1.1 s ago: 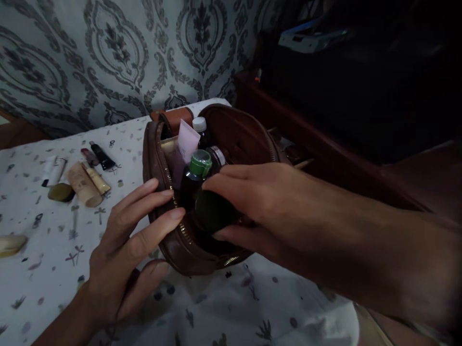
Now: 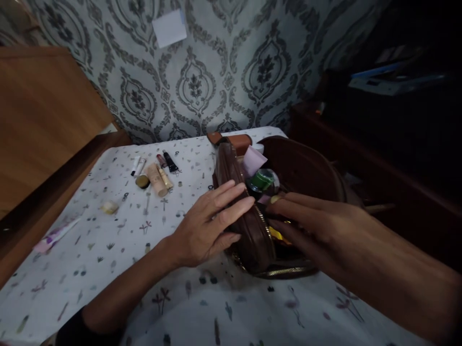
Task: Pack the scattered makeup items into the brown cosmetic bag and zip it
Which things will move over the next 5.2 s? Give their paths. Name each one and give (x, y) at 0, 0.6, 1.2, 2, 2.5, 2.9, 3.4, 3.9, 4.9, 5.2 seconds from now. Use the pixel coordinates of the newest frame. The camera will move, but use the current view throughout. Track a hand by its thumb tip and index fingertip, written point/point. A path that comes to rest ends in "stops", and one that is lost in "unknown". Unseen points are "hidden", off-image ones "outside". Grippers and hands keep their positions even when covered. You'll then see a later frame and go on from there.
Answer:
left hand: (241, 240)/(257, 197) (147, 179)/(146, 169) (142, 166)/(141, 162) (159, 175)/(161, 172) (250, 143)/(255, 136) (259, 154)/(255, 162) (250, 150)/(247, 156) (249, 147)/(251, 156) (110, 192)/(111, 189) (134, 198)/(129, 186)
right hand: (268, 222)/(257, 223) (254, 249)/(246, 252) (184, 274)/(175, 284) (175, 265)/(182, 272) (175, 268)/(182, 269) (187, 299)/(193, 301) (276, 157)/(261, 161) (265, 152)/(255, 154) (189, 280)/(192, 289) (176, 264)/(179, 273)

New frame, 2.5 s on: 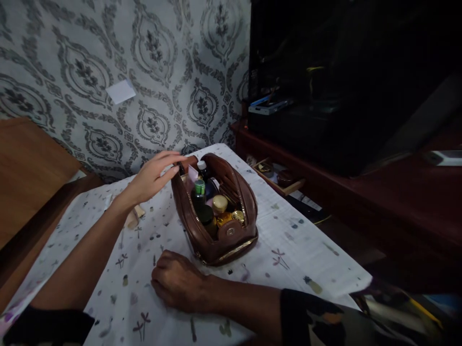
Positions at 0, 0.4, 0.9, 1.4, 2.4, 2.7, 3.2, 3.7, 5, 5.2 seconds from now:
pink and white cream tube: (18, 305) (18, 305) (18, 305) (18, 305) (18, 305) (18, 305) (19, 304) (66, 283) (107, 277) (126, 271)
small pale yellow bottle: hidden hidden hidden hidden (83, 253) (88, 249) (94, 242) stops
left hand: (178, 166)/(187, 160) (191, 171)/(193, 176) (185, 170)/(187, 174) (185, 168)/(191, 173) (82, 237)/(84, 233) (108, 236)/(102, 225) (30, 296)/(25, 296) (59, 294)/(60, 285) (109, 287)/(110, 282) (125, 269)/(122, 283)
right hand: (151, 286)/(159, 285) (152, 296)/(158, 298) (197, 171)/(193, 175) (196, 168)/(192, 171) (148, 277)/(154, 286) (148, 279)/(153, 287) (158, 276)/(159, 287) (157, 277)/(157, 286) (157, 277)/(159, 281) (156, 268)/(151, 256)

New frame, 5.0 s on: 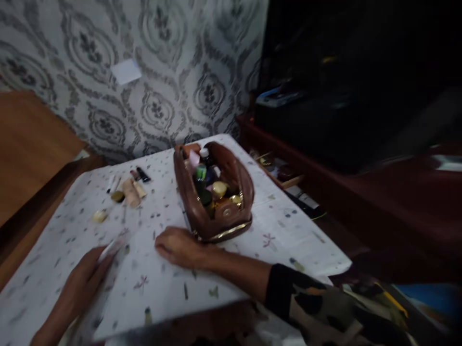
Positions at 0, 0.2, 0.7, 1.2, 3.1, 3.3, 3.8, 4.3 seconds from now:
pink and white cream tube: (112, 248) (129, 244) (151, 241) (148, 231) (148, 226) stops
small pale yellow bottle: (100, 216) (100, 216) (100, 216) (100, 216) (105, 218) (105, 219) (102, 209) (104, 205)
left hand: (114, 255)/(114, 252) (129, 240)/(125, 253) (139, 242)/(142, 235) (144, 239)/(145, 225) (108, 221)/(101, 211) (109, 222)/(106, 214) (106, 212)/(105, 205) (111, 207)/(107, 199)
right hand: (157, 250)/(159, 255) (157, 243)/(152, 233) (157, 229)/(163, 239) (153, 230)/(159, 227) (229, 257)/(218, 251) (232, 256)/(217, 251) (226, 244)/(211, 243) (213, 244)/(201, 243)

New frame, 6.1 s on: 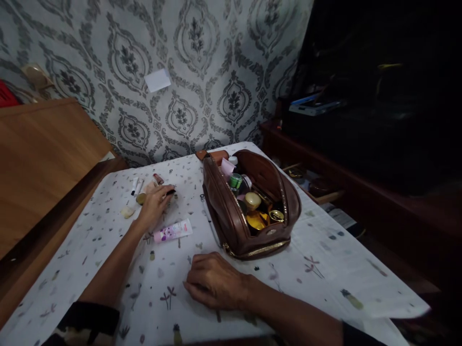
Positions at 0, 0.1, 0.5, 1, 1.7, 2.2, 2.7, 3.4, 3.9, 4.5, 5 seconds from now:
black tube with shiny cap: (170, 192) (174, 195) (187, 193) (194, 189) (191, 207) (181, 220) (183, 223) (322, 152) (254, 155) (241, 167) (245, 165)
left hand: (172, 193)/(175, 189) (176, 196)/(179, 192) (185, 195)/(187, 187) (190, 189)/(190, 180) (183, 210)/(185, 204) (179, 226)/(184, 221) (188, 225)/(189, 204) (263, 178)/(253, 175) unknown
right hand: (184, 287)/(199, 293) (184, 287)/(198, 293) (185, 285)/(198, 293) (174, 253)/(170, 228) (166, 270)/(158, 263) (185, 243)/(179, 222) (182, 238)/(181, 229) (305, 154)/(322, 143) (258, 149)/(257, 144) (244, 161)/(242, 161) (252, 162)/(248, 161)

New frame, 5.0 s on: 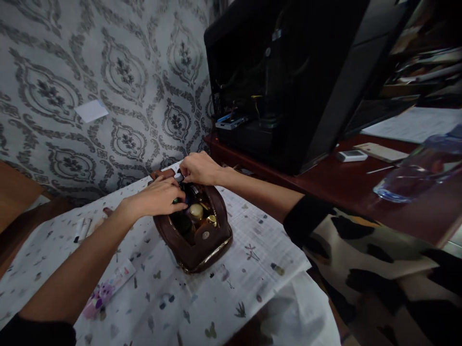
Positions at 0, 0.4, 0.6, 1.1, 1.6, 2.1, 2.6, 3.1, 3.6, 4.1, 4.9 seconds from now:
slim beige tube with metallic cap: (112, 231) (112, 231) (112, 231) (112, 231) (112, 231) (112, 231) (112, 231) (121, 229) (130, 228) (135, 217) (132, 222)
left hand: (185, 206)/(182, 205) (185, 204)/(185, 202) (186, 201)/(185, 199) (154, 195)/(162, 194) (119, 236)/(127, 235) (78, 257)/(83, 244) (82, 258)/(86, 245) (126, 236)/(126, 232) (117, 233)/(129, 225) (136, 225)/(132, 219) (129, 236)/(131, 233)
right hand: (187, 177)/(185, 176) (189, 180)/(186, 179) (190, 178)/(186, 178) (196, 200)/(192, 204) (200, 199)/(201, 199) (194, 197)/(190, 199) (132, 289)/(121, 305) (146, 273)/(132, 285) (145, 276)/(133, 286) (143, 278)/(134, 285) (139, 259)/(133, 254)

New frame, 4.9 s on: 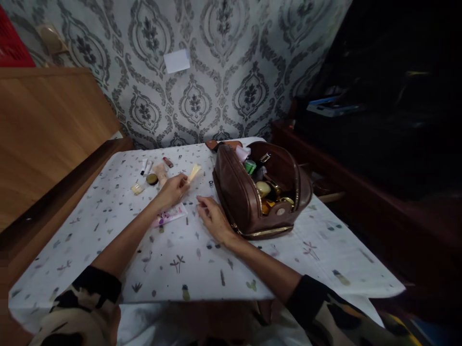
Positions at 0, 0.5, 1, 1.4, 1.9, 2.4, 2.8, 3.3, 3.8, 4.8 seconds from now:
slim beige tube with metallic cap: (191, 176) (172, 193) (171, 197) (172, 197) (170, 196) (177, 197) (177, 196) (178, 195) (177, 196) (205, 191)
left hand: (188, 186)/(189, 184) (180, 196)/(178, 191) (178, 196)/(177, 200) (176, 195)/(175, 199) (174, 193)/(175, 195) (168, 190)/(166, 192) (170, 190)/(168, 188) (171, 193)/(168, 191) (172, 193)/(169, 192) (192, 187)/(189, 183)
right hand: (197, 207)/(192, 201) (190, 197)/(193, 198) (190, 203)/(192, 200) (194, 196)/(192, 204) (188, 206)/(193, 200) (192, 204)/(196, 199) (192, 201)/(197, 198) (193, 201)/(199, 195) (195, 196)/(202, 205) (227, 199)/(226, 194)

